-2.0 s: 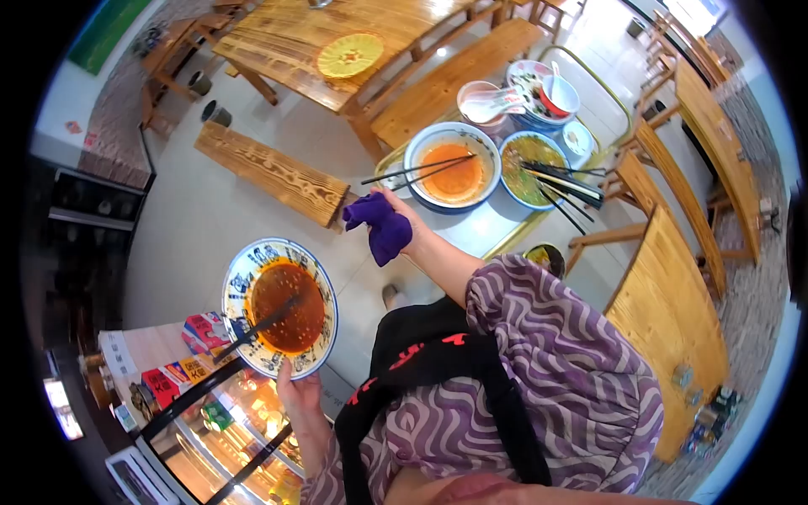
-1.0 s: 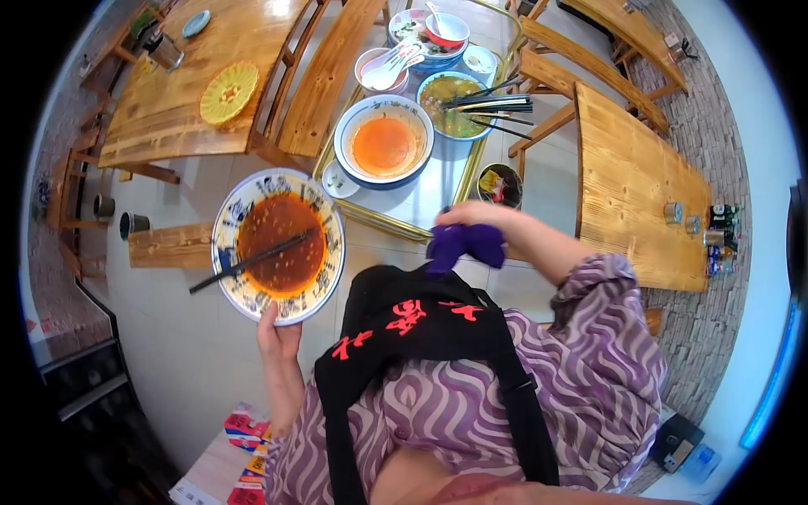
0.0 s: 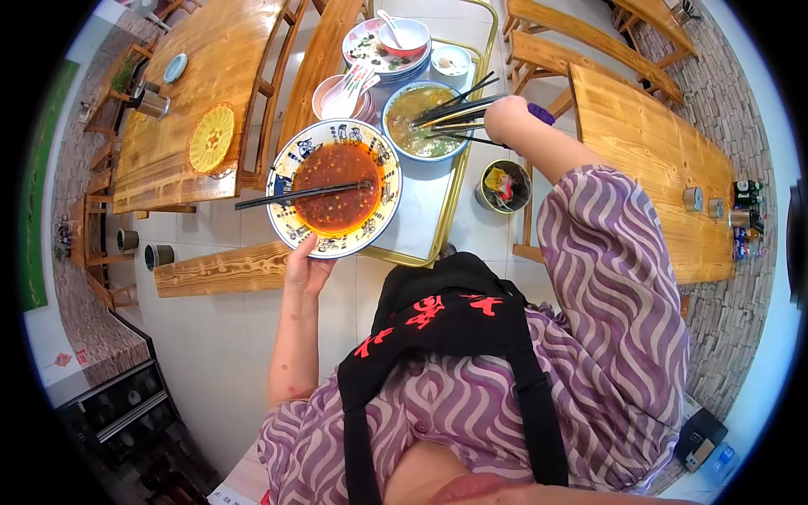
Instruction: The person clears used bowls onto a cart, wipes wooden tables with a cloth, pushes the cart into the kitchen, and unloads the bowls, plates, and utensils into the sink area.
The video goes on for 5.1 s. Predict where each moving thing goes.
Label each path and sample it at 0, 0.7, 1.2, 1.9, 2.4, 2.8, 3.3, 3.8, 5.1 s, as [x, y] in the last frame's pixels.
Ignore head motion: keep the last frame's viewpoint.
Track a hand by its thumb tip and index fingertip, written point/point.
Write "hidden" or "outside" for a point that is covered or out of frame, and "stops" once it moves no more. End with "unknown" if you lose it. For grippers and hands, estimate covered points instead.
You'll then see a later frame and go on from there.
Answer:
blue-patterned bowl of red broth: [335, 188] [254, 249] [280, 228] [348, 169] [348, 169] [348, 169] [348, 169] [348, 169] hidden
purple cloth: [540, 115] [408, 218] [430, 245] [126, 370] [95, 202] [127, 107] [135, 91] [156, 60] [179, 22]
yellow woven basket: [212, 138] [212, 138] [212, 138] [212, 138] [212, 138] [124, 140] [115, 151] [125, 132] [154, 72]
pair of black chopsticks: [467, 136] [360, 205] hidden hidden hidden hidden hidden hidden hidden
left hand: [313, 233]/[319, 216] [238, 281]/[247, 271] [251, 270]/[268, 260] [153, 367]/[156, 363] [108, 245]/[111, 242] [120, 154]/[122, 155] [111, 157]/[111, 158] [120, 137]/[121, 139] [148, 80]/[148, 79]
right hand: [502, 131]/[501, 126] [382, 199]/[404, 177] [418, 215]/[416, 211] [116, 356]/[122, 358] [90, 192]/[93, 196] [124, 99]/[127, 100] [135, 100]/[135, 96] [157, 66]/[157, 64] [178, 22]/[179, 20]

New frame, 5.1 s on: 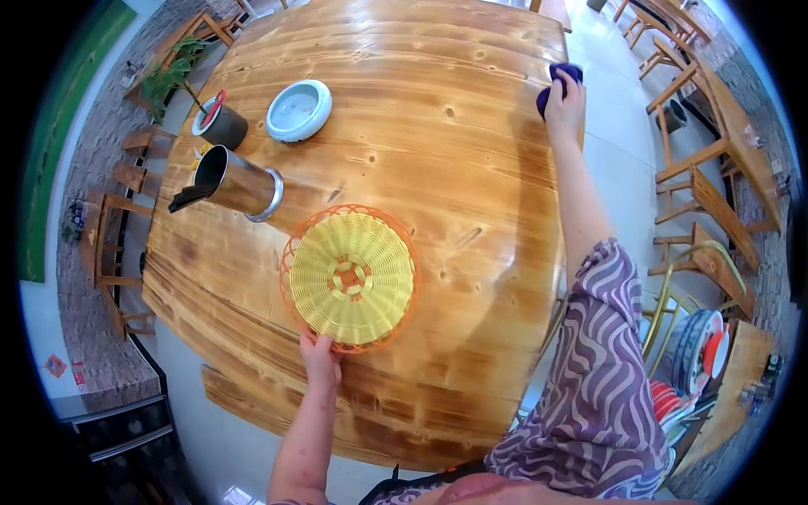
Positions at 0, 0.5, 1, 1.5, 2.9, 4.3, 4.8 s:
purple cloth: [559, 86] [514, 46] [587, 156] outside outside outside outside
yellow woven basket: [350, 278] [394, 199] [368, 332] outside hidden hidden hidden
left hand: [330, 335]/[319, 314] [367, 253]/[358, 236] [339, 378]/[328, 354] outside unknown
right hand: [557, 79]/[557, 71] [507, 53]/[513, 47] [585, 159]/[591, 150] outside outside outside outside

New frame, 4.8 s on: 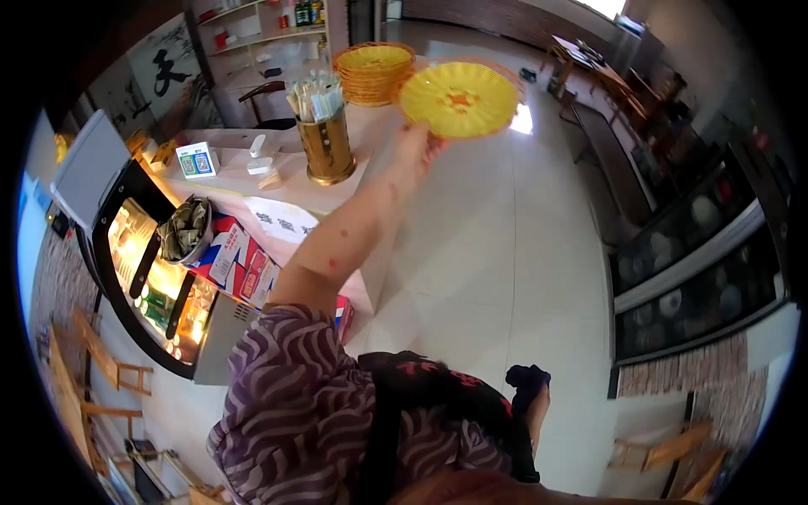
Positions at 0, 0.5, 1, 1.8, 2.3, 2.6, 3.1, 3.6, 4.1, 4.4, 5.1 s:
purple cloth: [526, 384] [559, 196] [558, 242] outside [109, 472] hidden hidden hidden hidden hidden hidden
yellow woven basket: [460, 100] [436, 34] [504, 62] hidden hidden hidden hidden hidden hidden hidden hidden
left hand: [429, 122]/[433, 118] [426, 25]/[424, 32] [536, 246]/[499, 239] outside outside [126, 494]/[127, 492] unknown
right hand: [543, 373]/[532, 369] [568, 185]/[558, 187] [551, 222]/[544, 240] outside unknown

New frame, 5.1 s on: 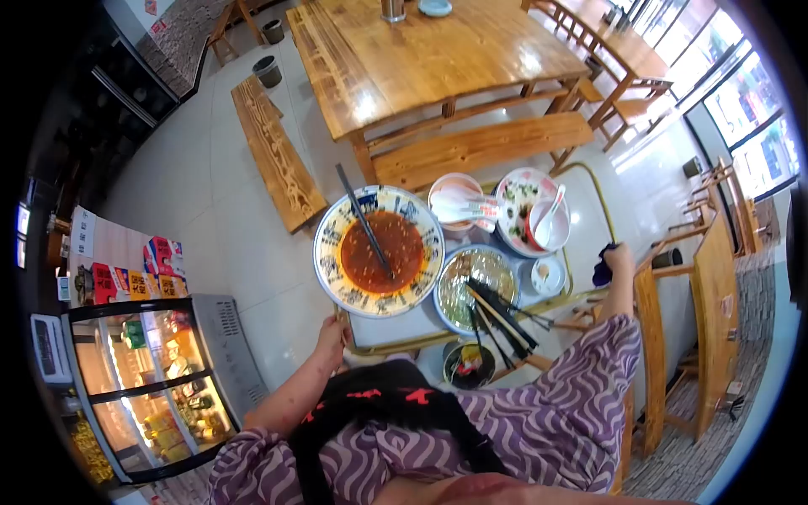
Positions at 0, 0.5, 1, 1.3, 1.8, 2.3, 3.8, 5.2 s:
purple cloth: [603, 268] [576, 283] [490, 345] [443, 395] [380, 435] [530, 426] [672, 289] [592, 21]
gold-framed serving cart: [454, 259] [414, 272] [324, 325] [286, 358] [237, 379] [383, 416] [307, 307] [307, 307]
left hand: [347, 322]/[348, 318] [308, 331]/[310, 333] [240, 356]/[245, 362] [222, 371]/[228, 373] [183, 376]/[186, 376] [276, 436]/[270, 426] [666, 283]/[661, 272] [594, 24]/[591, 21]
right hand: [610, 250]/[615, 249] [583, 270]/[590, 267] [496, 334]/[509, 329] [440, 382]/[460, 381] [372, 424]/[385, 420] [522, 419]/[526, 417] [673, 273]/[667, 279] [594, 24]/[593, 21]

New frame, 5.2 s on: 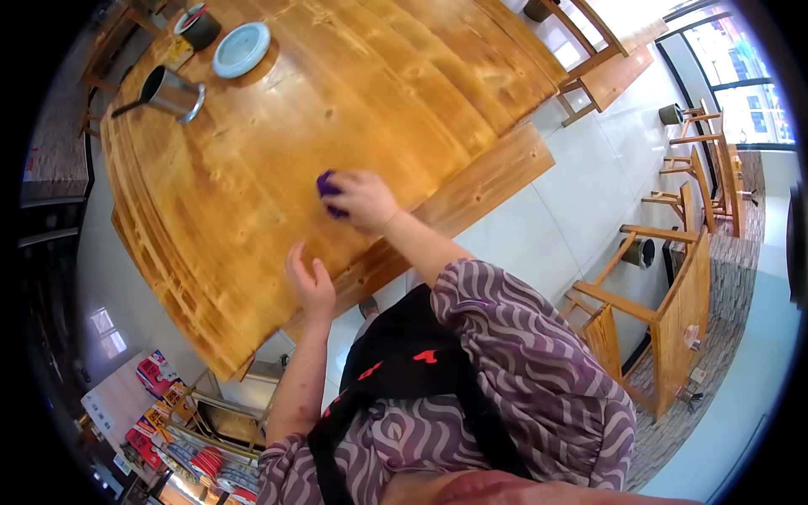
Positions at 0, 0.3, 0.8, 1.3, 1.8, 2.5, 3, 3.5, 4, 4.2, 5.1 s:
purple cloth: [332, 193] [530, 9] outside outside outside outside outside outside outside outside [230, 381]
left hand: [316, 260]/[303, 243] [395, 61]/[381, 43] [424, 27]/[412, 14] [361, 31]/[347, 15] [269, 0]/outside [241, 10]/[232, 9] outside outside outside outside [280, 470]/[268, 466]
right hand: [345, 210]/[334, 198] [521, 15]/[521, 5] outside outside outside outside outside outside outside outside [246, 389]/[233, 385]

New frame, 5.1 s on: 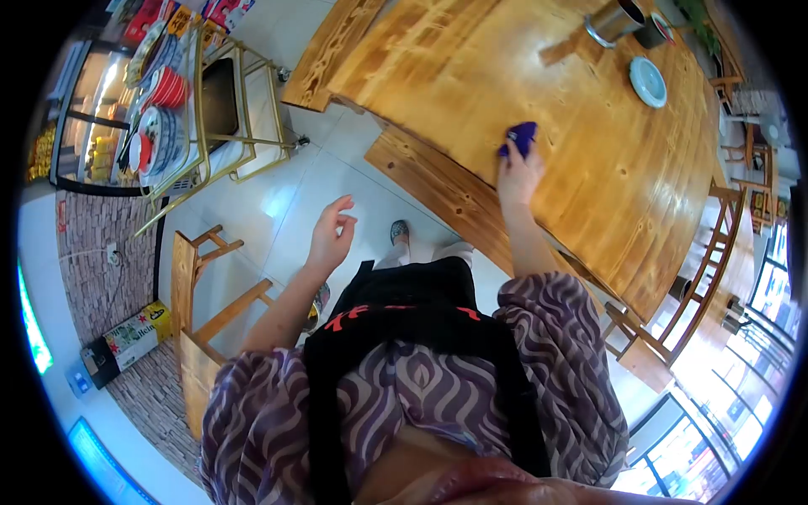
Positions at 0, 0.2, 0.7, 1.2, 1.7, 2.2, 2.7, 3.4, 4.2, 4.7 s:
purple cloth: [519, 139] [353, 110] [117, 256] [99, 248] [92, 247] [88, 243] [85, 168] [120, 19] hidden hidden
gold-framed serving cart: [202, 114] [202, 114] [202, 114] [80, 211] [73, 200] [72, 205] [75, 126] hidden hidden hidden
left hand: [351, 222]/[350, 198] [264, 240]/[260, 220] [121, 289]/[115, 283] [84, 248]/[82, 245] [77, 240]/[75, 235] [76, 229]/[74, 225] [73, 157]/[72, 152] [104, 26]/[105, 24] unknown
right hand: [507, 159]/[511, 141] [354, 133]/[347, 119] [122, 261]/[114, 251] [99, 251]/[99, 244] [92, 250]/[92, 244] [88, 243]/[88, 240] [84, 169]/[85, 163] [119, 20]/[122, 15] unknown

